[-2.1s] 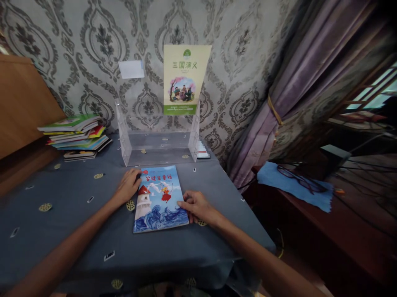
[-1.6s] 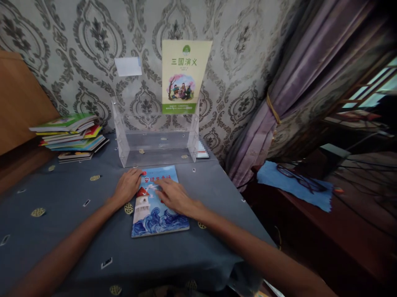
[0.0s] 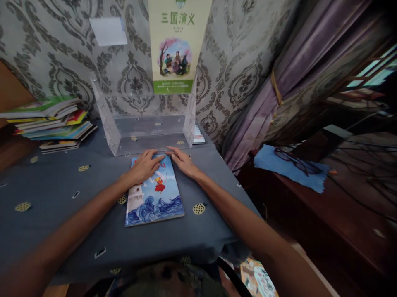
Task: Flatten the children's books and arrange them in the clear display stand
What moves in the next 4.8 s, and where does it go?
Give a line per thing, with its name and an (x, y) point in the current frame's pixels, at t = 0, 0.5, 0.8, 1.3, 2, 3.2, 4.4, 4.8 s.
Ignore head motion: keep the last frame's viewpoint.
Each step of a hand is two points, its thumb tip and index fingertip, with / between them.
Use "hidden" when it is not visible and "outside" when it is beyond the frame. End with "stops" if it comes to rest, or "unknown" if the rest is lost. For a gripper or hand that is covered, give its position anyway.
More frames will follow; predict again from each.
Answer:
blue fairy tale book: (153, 188) (153, 188) (153, 188) (153, 188) (145, 184) (152, 175) stops
left hand: (158, 163)/(164, 157) (171, 187)/(180, 184) (172, 212)/(186, 207) (168, 220)/(182, 216) (120, 226)/(137, 219) (126, 160)/(134, 154) (155, 215)/(177, 209) (180, 211)/(186, 206)
right hand: (171, 155)/(165, 147) (169, 156)/(164, 149) (168, 157)/(163, 151) (165, 164)/(161, 156) (164, 167)/(160, 158) (163, 168)/(160, 160) (163, 168)/(160, 159) (169, 161)/(164, 155)

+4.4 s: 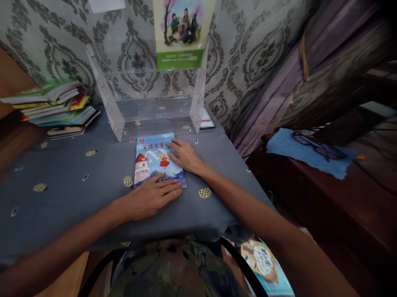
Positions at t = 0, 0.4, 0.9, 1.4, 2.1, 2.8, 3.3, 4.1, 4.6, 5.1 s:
blue fairy tale book: (158, 159) (156, 161) (135, 166) (132, 168) (133, 170) (133, 170) (136, 171) (142, 161) stops
left hand: (161, 198)/(183, 193) (187, 195)/(193, 190) (155, 182)/(150, 178) (165, 163)/(157, 161) (162, 157)/(155, 166) (164, 163)/(159, 164) unknown
right hand: (169, 153)/(166, 145) (175, 146)/(170, 141) (174, 144)/(168, 141) (175, 141)/(169, 138) (179, 133)/(173, 133) (170, 146)/(168, 153) (168, 156)/(168, 159) (161, 145)/(158, 140) (161, 146)/(158, 142) (163, 154)/(159, 154)

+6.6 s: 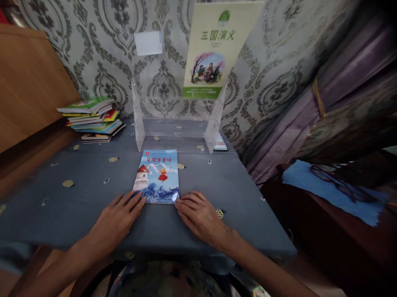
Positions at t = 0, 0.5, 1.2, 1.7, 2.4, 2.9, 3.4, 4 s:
blue fairy tale book: (157, 175) (157, 175) (157, 175) (159, 177) (173, 168) (176, 171) (178, 170) (185, 145)
left hand: (131, 211)/(146, 201) (150, 177)/(152, 167) (148, 166)/(148, 158) unknown
right hand: (179, 210)/(172, 209) (156, 193)/(155, 181) (169, 163)/(171, 154) (170, 164)/(171, 154) (191, 153)/(182, 159) (192, 152)/(187, 160) (193, 149)/(184, 154) (204, 124)/(203, 135)

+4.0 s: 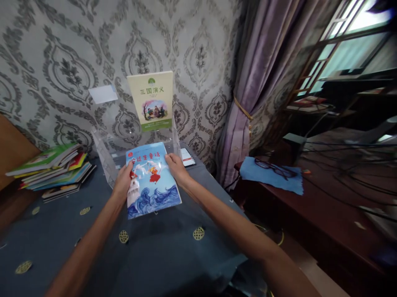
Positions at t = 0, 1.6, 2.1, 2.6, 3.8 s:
blue fairy tale book: (151, 179) (147, 80) stops
left hand: (134, 160)/(138, 164) (130, 82)/(130, 81) (132, 80)/(132, 76) (133, 85)/(134, 81) (142, 103)/(136, 85)
right hand: (164, 154)/(166, 162) (169, 86)/(170, 84) unknown

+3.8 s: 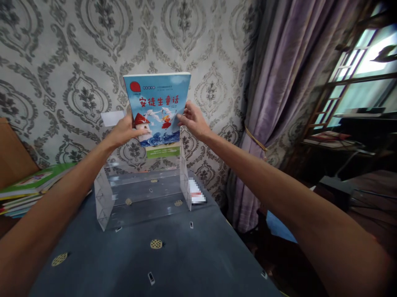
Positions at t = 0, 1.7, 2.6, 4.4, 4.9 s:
blue fairy tale book: (158, 112) (160, 109) (158, 115) (161, 132) (162, 132)
left hand: (149, 130)/(146, 112) (148, 125)/(143, 114) (146, 131)/(146, 126) (148, 132)/(147, 133) (142, 120)/(144, 116)
right hand: (173, 115)/(174, 110) (175, 110)/(175, 109) (175, 130)/(175, 125) (179, 123)/(178, 132) unknown

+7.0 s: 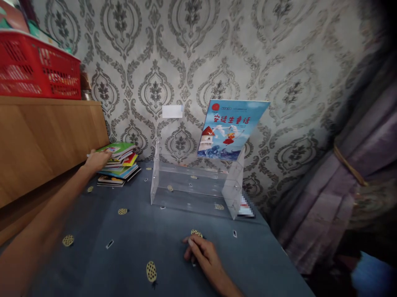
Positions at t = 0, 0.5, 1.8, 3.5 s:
bright green book: (115, 149) (113, 153) (110, 199) hidden

